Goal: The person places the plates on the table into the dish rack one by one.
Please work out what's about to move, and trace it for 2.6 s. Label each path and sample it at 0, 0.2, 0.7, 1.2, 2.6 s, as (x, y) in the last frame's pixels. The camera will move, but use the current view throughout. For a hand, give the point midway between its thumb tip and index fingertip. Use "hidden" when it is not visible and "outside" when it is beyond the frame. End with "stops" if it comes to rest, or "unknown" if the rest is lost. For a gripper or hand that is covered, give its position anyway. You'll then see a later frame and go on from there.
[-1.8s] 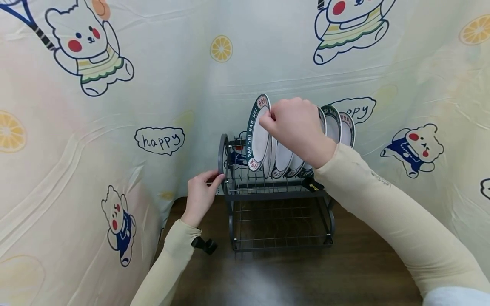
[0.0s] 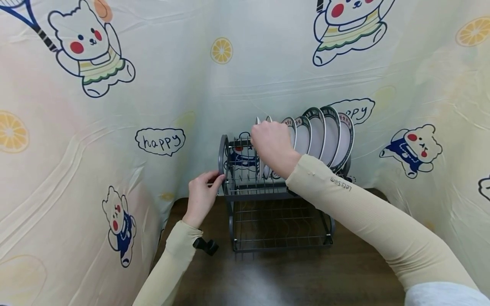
right hand: (251, 140) (255, 138) (258, 138) (258, 138) (290, 174)

